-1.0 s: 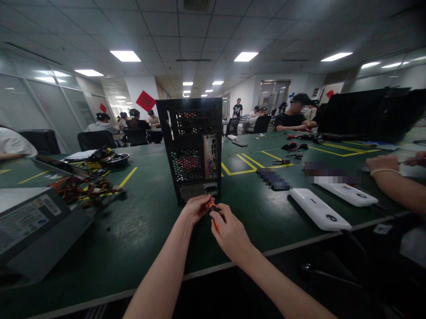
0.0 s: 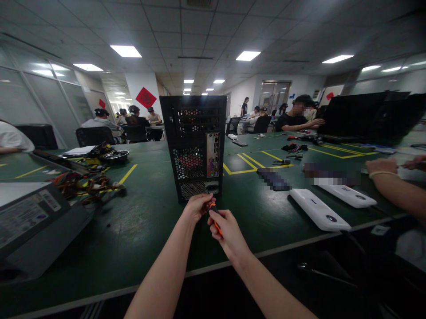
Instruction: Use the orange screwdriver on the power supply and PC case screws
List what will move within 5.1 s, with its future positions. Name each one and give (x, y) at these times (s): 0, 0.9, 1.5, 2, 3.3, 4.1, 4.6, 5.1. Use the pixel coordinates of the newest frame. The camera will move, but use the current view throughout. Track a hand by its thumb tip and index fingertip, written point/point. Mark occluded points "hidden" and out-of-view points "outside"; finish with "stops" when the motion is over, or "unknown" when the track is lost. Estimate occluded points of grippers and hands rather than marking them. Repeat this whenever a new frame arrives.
right hand: (211, 210)/(216, 213) (215, 207)/(213, 210) (214, 214)/(217, 207) (216, 217)/(219, 210) (218, 220)/(214, 208) (215, 223)/(212, 210) (218, 218)/(216, 206) (219, 217)/(219, 205)

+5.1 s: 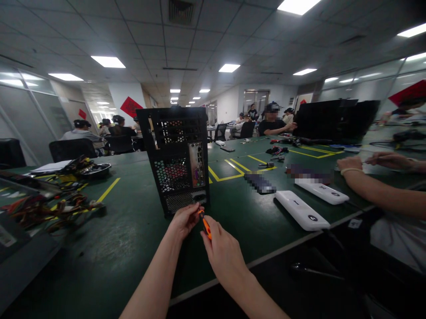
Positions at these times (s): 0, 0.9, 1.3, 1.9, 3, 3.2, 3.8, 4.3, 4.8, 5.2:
orange and black screwdriver: (204, 222) (205, 222) (204, 219) (203, 223) (207, 221) (208, 221) (218, 219) stops
left hand: (200, 204)/(200, 206) (200, 202)/(201, 206) (199, 202)/(202, 205) (199, 204)/(199, 207) (199, 208)/(201, 203) (198, 207)/(200, 204) (198, 207)/(201, 203) (199, 207)/(201, 203) (200, 207)/(203, 204) (211, 202)/(213, 207)
right hand: (205, 231)/(204, 218) (204, 227)/(204, 216) (203, 224)/(205, 218) (200, 229)/(202, 221) (205, 223)/(206, 220) (206, 224)/(207, 221) (219, 222)/(219, 219) (223, 219)/(223, 216) (220, 222)/(218, 219) (218, 216)/(220, 216)

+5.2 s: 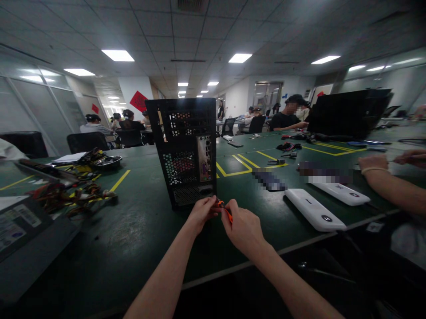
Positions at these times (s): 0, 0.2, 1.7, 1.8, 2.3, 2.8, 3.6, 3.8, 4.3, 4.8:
left hand: (218, 197)/(220, 202) (220, 198)/(220, 204) (220, 197)/(219, 205) (220, 197)/(218, 205) (210, 198)/(213, 197) (210, 199)/(212, 196) (210, 199)/(212, 197) (210, 199)/(211, 196) (211, 198)/(212, 197) (216, 196)/(219, 201)
right hand: (225, 211)/(227, 211) (220, 217)/(217, 216) (221, 216)/(221, 213) (220, 216)/(223, 210) (223, 214)/(224, 208) (226, 211)/(227, 209) (222, 211)/(221, 210) (223, 208)/(223, 206) (223, 218)/(219, 219) (232, 216)/(224, 212)

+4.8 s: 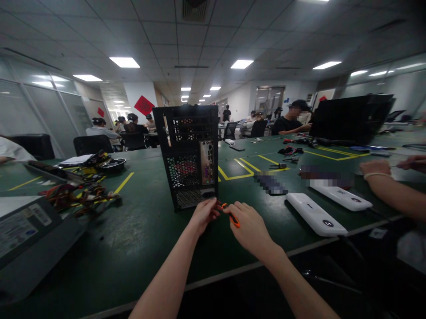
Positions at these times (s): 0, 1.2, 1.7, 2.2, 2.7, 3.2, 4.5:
orange and black screwdriver: (228, 213) (221, 218) (222, 217) (221, 215) (221, 215) (224, 218) (219, 220)
right hand: (233, 219)/(226, 214) (223, 223)/(219, 221) (222, 221)/(221, 217) (224, 222)/(222, 220) (227, 224)/(219, 221) (227, 226)/(221, 218) (218, 224)/(220, 214)

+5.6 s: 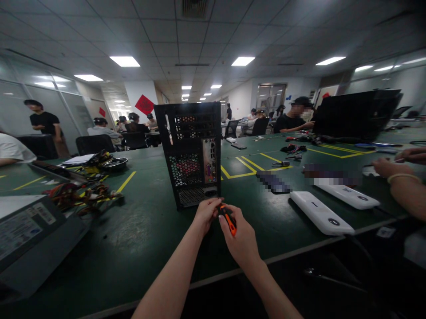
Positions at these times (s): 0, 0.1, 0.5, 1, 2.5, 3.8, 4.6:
right hand: (225, 220)/(223, 210) (226, 220)/(224, 212) (228, 219)/(225, 211) (228, 218)/(223, 213) (234, 227)/(224, 221) (227, 222)/(226, 213) (225, 223)/(225, 213)

